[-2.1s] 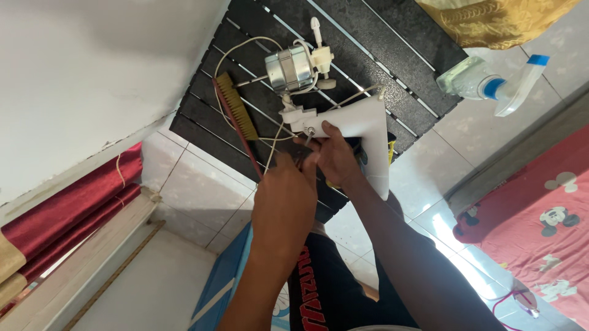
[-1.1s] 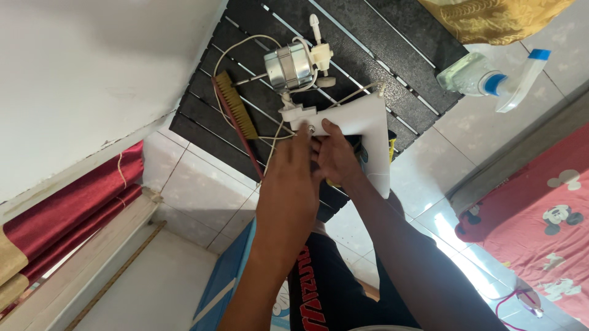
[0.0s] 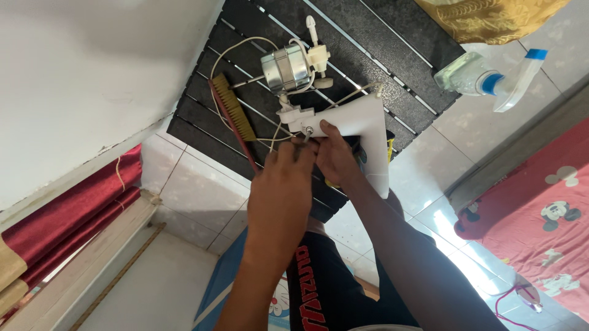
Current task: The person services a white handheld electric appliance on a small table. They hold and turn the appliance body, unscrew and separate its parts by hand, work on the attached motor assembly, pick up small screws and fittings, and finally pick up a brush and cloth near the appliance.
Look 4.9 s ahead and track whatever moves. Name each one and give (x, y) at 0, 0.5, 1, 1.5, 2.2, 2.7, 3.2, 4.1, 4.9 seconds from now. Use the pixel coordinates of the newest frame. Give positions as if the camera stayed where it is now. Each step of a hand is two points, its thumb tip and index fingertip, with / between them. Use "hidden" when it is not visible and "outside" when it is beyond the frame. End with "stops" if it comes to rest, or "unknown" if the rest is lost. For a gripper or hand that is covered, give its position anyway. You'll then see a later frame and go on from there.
dark red-handled screwdriver: (300, 147) (296, 156) (362, 111) (417, 76) (297, 190) (294, 175) hidden hidden hidden
left hand: (307, 176)/(303, 147) (284, 185)/(288, 159) (335, 133)/(332, 109) (383, 108)/(375, 84) (310, 195)/(299, 187) (316, 185)/(293, 175) (308, 161)/(308, 154) (312, 122)/(313, 114) (307, 119)/(311, 112)
right hand: (324, 121)/(302, 122) (325, 122)/(302, 128) (419, 119)/(421, 113) outside (358, 145)/(358, 132) (340, 149)/(337, 148) (316, 151)/(311, 156) (329, 140)/(314, 100) (327, 134)/(312, 95)

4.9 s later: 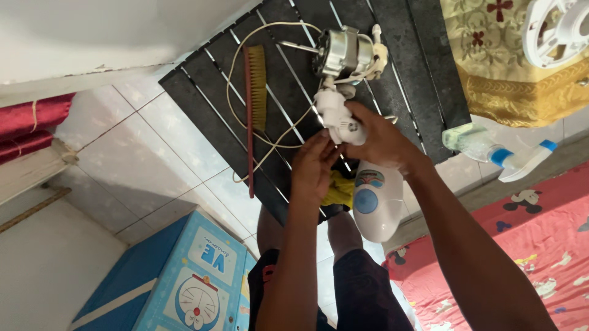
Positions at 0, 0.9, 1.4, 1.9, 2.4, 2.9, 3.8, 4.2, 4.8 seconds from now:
white fan stand with motor: (361, 138) (372, 152) (367, 154) (371, 152) (363, 154) (358, 147) stops
left hand: (326, 128)/(331, 122) (351, 137)/(351, 134) (345, 137)/(345, 134) (351, 140)/(351, 137) (348, 142)/(345, 137) (347, 136)/(334, 139) (324, 126)/(337, 130) (322, 118)/(336, 135) (328, 115)/(342, 127)
right hand: (344, 149)/(340, 107) (371, 124)/(355, 107) (364, 129)/(350, 113) (371, 128)/(355, 110) (359, 138)/(346, 112) (343, 156)/(338, 115) (340, 161)/(340, 120) (325, 160)/(341, 122) (336, 162)/(349, 127)

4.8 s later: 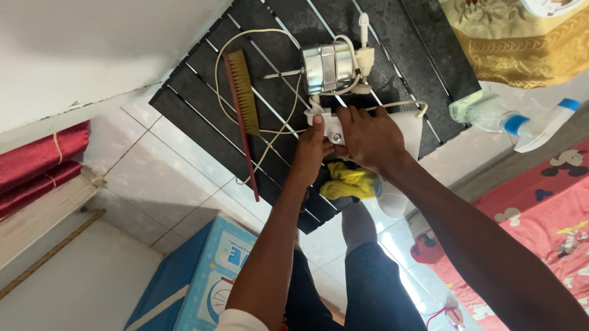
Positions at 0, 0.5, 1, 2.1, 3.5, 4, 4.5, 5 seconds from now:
dark red-handled screwdriver: (301, 188) (301, 188) (308, 186) (367, 183) (355, 165) (351, 167) (345, 171) (343, 171)
right hand: (338, 153)/(346, 115) (335, 153)/(349, 105) (296, 192)/(312, 187) (373, 215)/(383, 200) (365, 180)/(380, 170) (355, 182)/(382, 170) (375, 216)/(356, 189) (362, 206)/(355, 184)

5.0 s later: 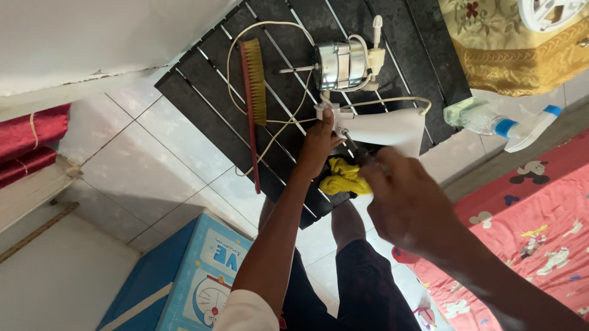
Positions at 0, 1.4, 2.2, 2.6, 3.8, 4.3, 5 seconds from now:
left hand: (330, 101)/(347, 113) (343, 108)/(349, 118) stops
right hand: (371, 195)/(366, 173) (367, 184)/(376, 162) (359, 195)/(358, 175) (357, 197)/(357, 168) (374, 173)/(385, 164) (367, 177)/(391, 173) (362, 182)/(374, 157)

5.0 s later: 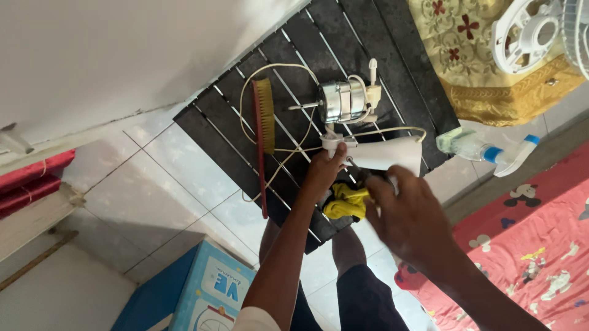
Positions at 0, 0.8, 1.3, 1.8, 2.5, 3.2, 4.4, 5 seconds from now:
dark red-handled screwdriver: (367, 177) (361, 180) (356, 185) (359, 181) (355, 184) (359, 183) (363, 175) (357, 178)
right hand: (367, 206)/(376, 183) (362, 213)/(369, 190) (361, 224)/(353, 202) (358, 220)/(354, 198) (363, 225)/(349, 201) (368, 226)/(359, 211) (361, 209)/(364, 189) (355, 215)/(355, 189)

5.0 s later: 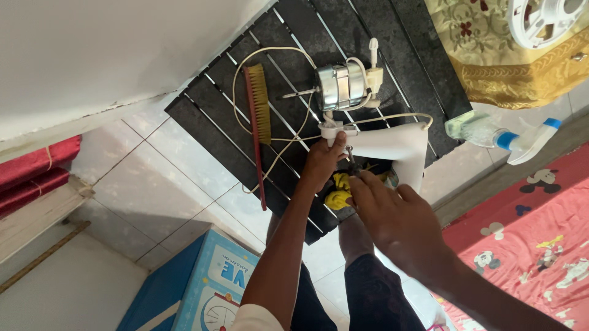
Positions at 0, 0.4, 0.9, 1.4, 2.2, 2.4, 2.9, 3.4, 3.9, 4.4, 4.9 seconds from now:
dark red-handled screwdriver: (355, 168) (357, 189) (371, 206) (314, 200) (324, 185) (327, 185) (335, 186) (336, 184) (332, 179) (337, 173) (329, 180)
left hand: (346, 126)/(350, 133) (344, 126)/(350, 133) (320, 196)/(333, 196) (318, 217)/(309, 202) (331, 195)/(317, 190) (334, 193)/(319, 188) (341, 193)/(328, 196) (343, 194)/(330, 198) (334, 188)/(328, 193) (336, 201)/(331, 170) (331, 193)/(326, 191)
right hand: (354, 208)/(353, 181) (368, 239)/(360, 217) (381, 244)/(397, 231) (370, 192)/(366, 180) (365, 142)/(352, 137) (359, 140)/(346, 135) stops

